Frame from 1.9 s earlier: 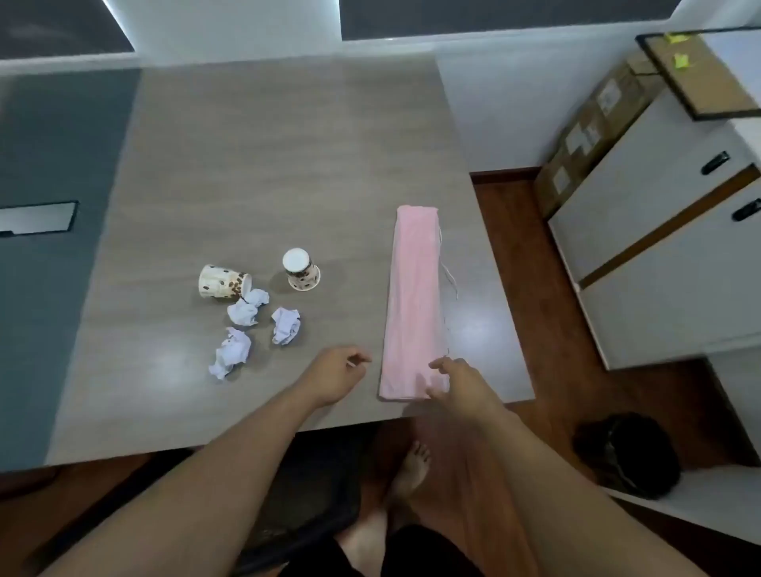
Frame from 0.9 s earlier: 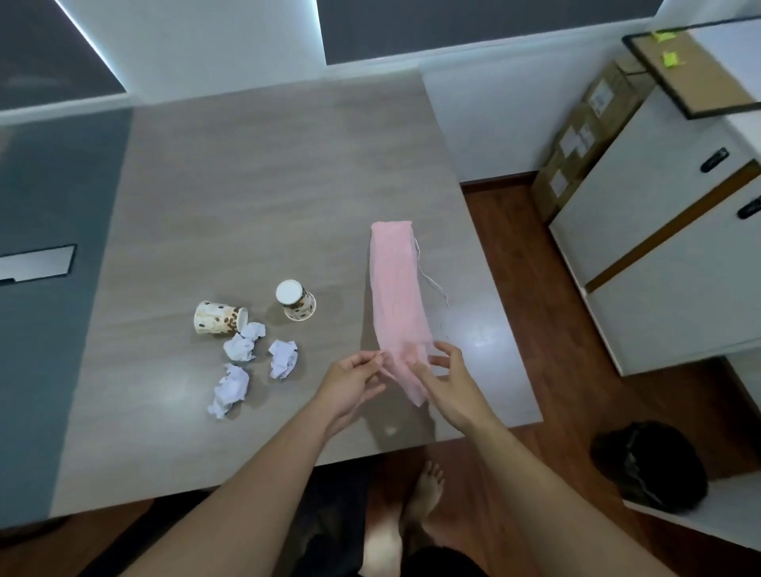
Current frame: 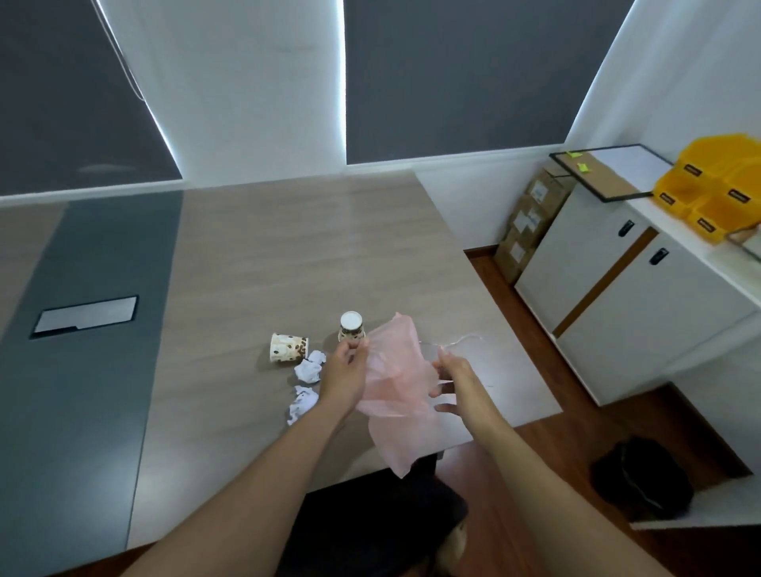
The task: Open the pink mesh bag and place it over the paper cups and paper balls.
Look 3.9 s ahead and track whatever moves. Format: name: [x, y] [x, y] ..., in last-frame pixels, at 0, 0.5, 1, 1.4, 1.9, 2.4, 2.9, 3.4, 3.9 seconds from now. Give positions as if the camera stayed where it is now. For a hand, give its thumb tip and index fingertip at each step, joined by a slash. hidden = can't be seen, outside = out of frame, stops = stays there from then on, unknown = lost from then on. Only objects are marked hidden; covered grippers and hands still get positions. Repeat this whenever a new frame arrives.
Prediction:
pink mesh bag: [398, 387] [387, 385] [391, 389] [408, 375] [422, 325] [431, 331] [427, 309] [401, 294] [434, 311]
patterned paper cup: [351, 326] [351, 326] [351, 326] [351, 326] [351, 326] [356, 327] [383, 305] [400, 332] [407, 339]
left hand: [363, 341]/[368, 351] [322, 357]/[319, 365] [303, 359]/[298, 379] [328, 364]/[325, 376] [361, 335]/[343, 336] [368, 326]/[361, 316] [371, 300]/[369, 297] [414, 328]/[398, 324] [404, 336]/[400, 338]
right hand: [439, 350]/[431, 368] [451, 347]/[443, 356] [448, 347]/[450, 356] [443, 303]/[443, 320] [443, 278]/[445, 292] [455, 292]/[450, 306] [441, 266]/[429, 277] [455, 241]/[437, 251] [472, 249]/[464, 259]

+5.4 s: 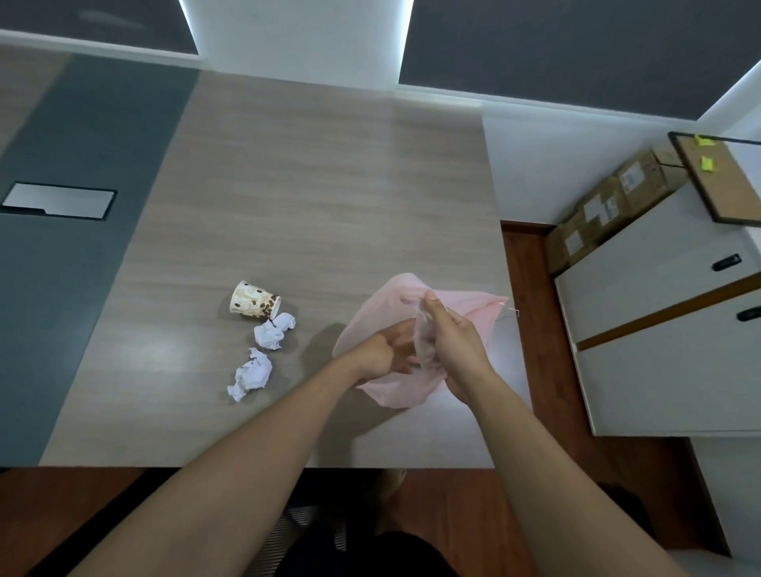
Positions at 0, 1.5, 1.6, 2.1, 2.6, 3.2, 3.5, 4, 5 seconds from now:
pink mesh bag: [404, 333] [342, 378] [335, 382] [303, 392] [305, 393] [314, 372] [320, 369] [313, 371] [276, 372]
crumpled white paper ball: [250, 374] [255, 368] [258, 371] [232, 353] [310, 388] [308, 395] [308, 395] [308, 395] hidden
crumpled white paper ball: [274, 331] [274, 331] [274, 331] [274, 331] [274, 331] [271, 325] [274, 328] [237, 332] [291, 369]
left hand: [411, 347]/[427, 332] [257, 393]/[252, 361] [256, 400]/[257, 372] [232, 363]/[236, 354] [296, 412]/[294, 405] [261, 338]/[259, 349] [282, 335]/[254, 338] [242, 341]/[237, 344] [236, 357]/[241, 371]
right hand: [434, 294]/[409, 303] [410, 327]/[395, 343] [402, 329]/[387, 345] [356, 333]/[342, 351] [347, 345]/[327, 356] [359, 316]/[350, 327] [362, 312]/[351, 329] [355, 314]/[345, 330] [318, 310]/[300, 323]

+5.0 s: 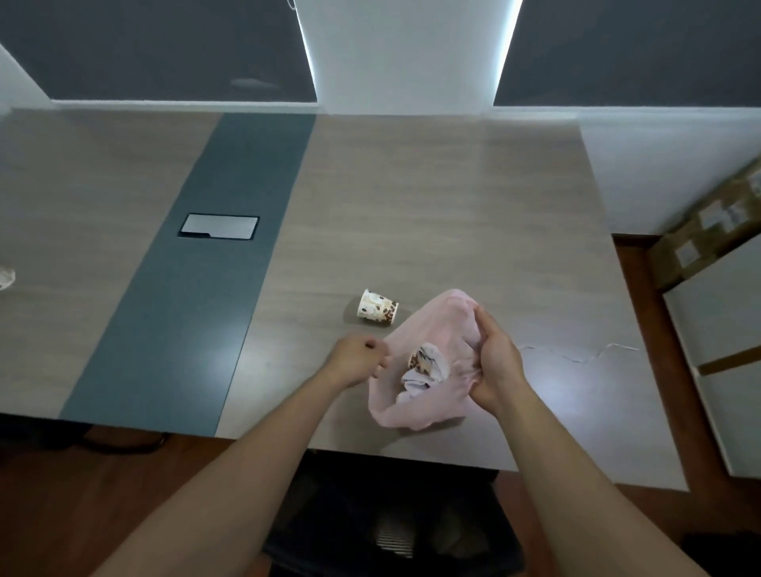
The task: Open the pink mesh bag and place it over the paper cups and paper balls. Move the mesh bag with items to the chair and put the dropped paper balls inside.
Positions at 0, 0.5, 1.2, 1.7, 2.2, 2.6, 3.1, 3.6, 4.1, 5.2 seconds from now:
pink mesh bag: [428, 360] [418, 366] [404, 348] [372, 315] [305, 265] [291, 298] [299, 315] [294, 330] [287, 330] [287, 330]
patterned paper cup: [420, 360] [420, 360] hidden hidden [238, 261] [226, 280] [244, 313] [248, 319] [252, 325] [252, 325]
patterned paper cup: [377, 308] [379, 309] [388, 350] [355, 330] [288, 286] [277, 303] [285, 327] [292, 334] stops
black office chair: [398, 512] [398, 512] [398, 512] [398, 512] [398, 512] [398, 512] [398, 512] [398, 512] [410, 486] [373, 527]
left hand: [381, 349]/[384, 363] [369, 301]/[357, 300] [357, 343]/[358, 344] [318, 307]/[309, 301] [222, 248]/[232, 257] [204, 264]/[212, 276] [216, 301]/[226, 314] [215, 353]/[196, 322] [284, 559]/[298, 495] outside
right hand: [467, 305]/[446, 318] [456, 313]/[438, 324] [409, 277]/[409, 301] [378, 260]/[364, 263] [325, 213]/[314, 219] [332, 277]/[333, 287] [350, 284]/[349, 292] [364, 364]/[381, 351] outside/[360, 531] outside

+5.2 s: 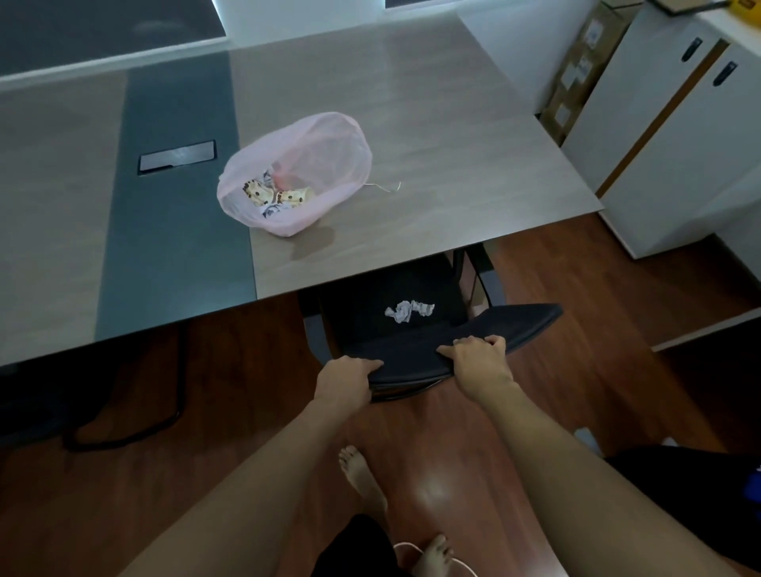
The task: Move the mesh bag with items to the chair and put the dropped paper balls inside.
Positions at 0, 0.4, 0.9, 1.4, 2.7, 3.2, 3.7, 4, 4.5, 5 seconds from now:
pink mesh bag: [295, 174] [295, 174] [295, 174] [295, 174] [293, 176] [335, 181] [412, 223] [396, 270] [350, 304] [380, 302]
patterned paper cup: [295, 196] [295, 196] [295, 196] [295, 196] [296, 201] [341, 210] [437, 260] [417, 303] [381, 312] [395, 320]
black office chair: [410, 331] [420, 353] [439, 380] stops
left hand: [361, 380]/[380, 352] [368, 415]/[390, 386] [397, 456]/[420, 423] [388, 440]/[407, 431] [253, 142]/[262, 147] [283, 157]/[282, 172] [353, 192]/[331, 219] [340, 241]/[320, 267] [295, 318]/[292, 334] [316, 312]/[321, 316]
right hand: [464, 353]/[438, 339] [480, 397]/[452, 377] [514, 435]/[481, 413] [477, 461]/[473, 419] [320, 203]/[319, 207] [380, 205]/[375, 211] [472, 229]/[463, 236] [459, 267]/[455, 272] [403, 283]/[397, 288] [440, 283]/[436, 286]

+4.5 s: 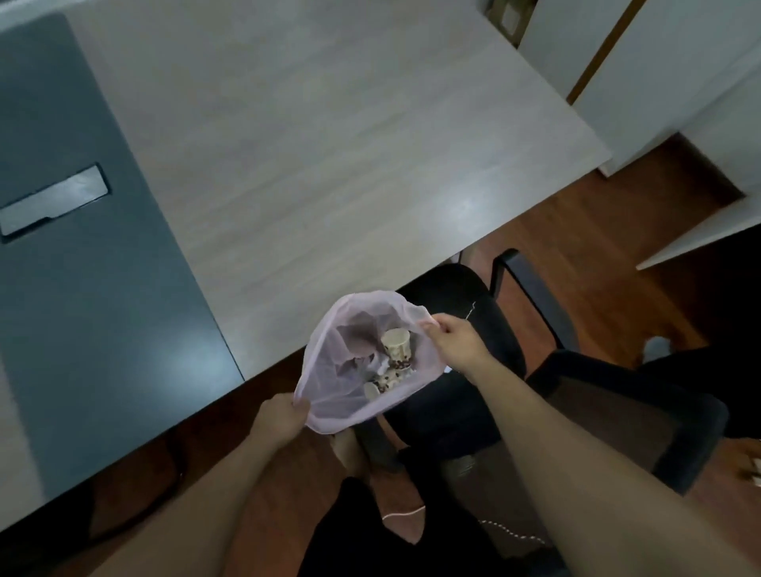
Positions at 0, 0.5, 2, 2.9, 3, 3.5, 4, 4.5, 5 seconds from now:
pink mesh bag: [366, 359] [397, 337] [432, 326] [433, 331] [435, 330] [445, 330] [425, 329] [413, 335] [424, 319]
patterned paper cup: [397, 346] [414, 342] hidden hidden hidden hidden hidden hidden hidden
small crumpled white paper ball: hidden hidden [475, 351] [479, 365] [491, 361] [446, 334] hidden hidden hidden
left hand: [304, 398]/[306, 416] [325, 377]/[332, 378] [372, 330]/[389, 346] [376, 330]/[388, 352] [376, 331]/[388, 355] [387, 338]/[398, 362] [366, 317]/[381, 319] [365, 325]/[378, 317] [372, 315]/[383, 308]
right hand: [427, 324]/[421, 332] [461, 301]/[455, 302] [472, 364]/[479, 347] [484, 367]/[480, 361] [499, 364]/[495, 356] [464, 334]/[458, 327] [466, 339]/[469, 333] [462, 341]/[461, 344] [442, 363]/[439, 363]

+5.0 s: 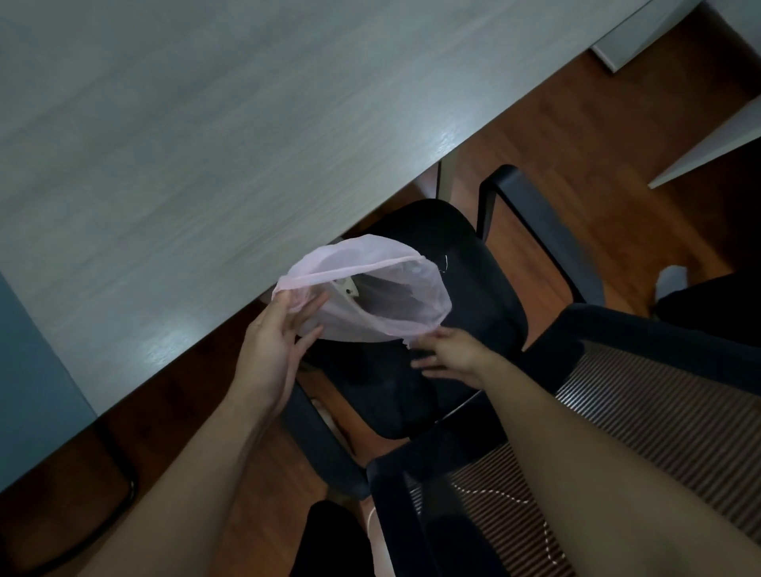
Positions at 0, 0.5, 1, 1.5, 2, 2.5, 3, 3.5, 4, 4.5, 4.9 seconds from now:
pink mesh bag: [369, 289] [360, 270] [375, 280] [387, 302] [424, 344] [396, 311] [364, 234] [176, 63] outside outside outside
crumpled white paper ball: [423, 335] [423, 335] [413, 355] [428, 333] [454, 303] [381, 338] hidden hidden hidden hidden hidden
left hand: [287, 289]/[307, 274] [297, 293]/[323, 297] [321, 304]/[340, 317] [331, 318]/[346, 361] [333, 370]/[348, 376] unknown
right hand: [417, 340]/[414, 339] [433, 300]/[429, 290] [427, 355]/[429, 338] [431, 322]/[442, 319] [467, 269]/[451, 321] [375, 298]/[407, 384] [390, 152]/[359, 170] [347, 133]/[407, 75] outside [180, 25]/outside [476, 200]/[480, 78]

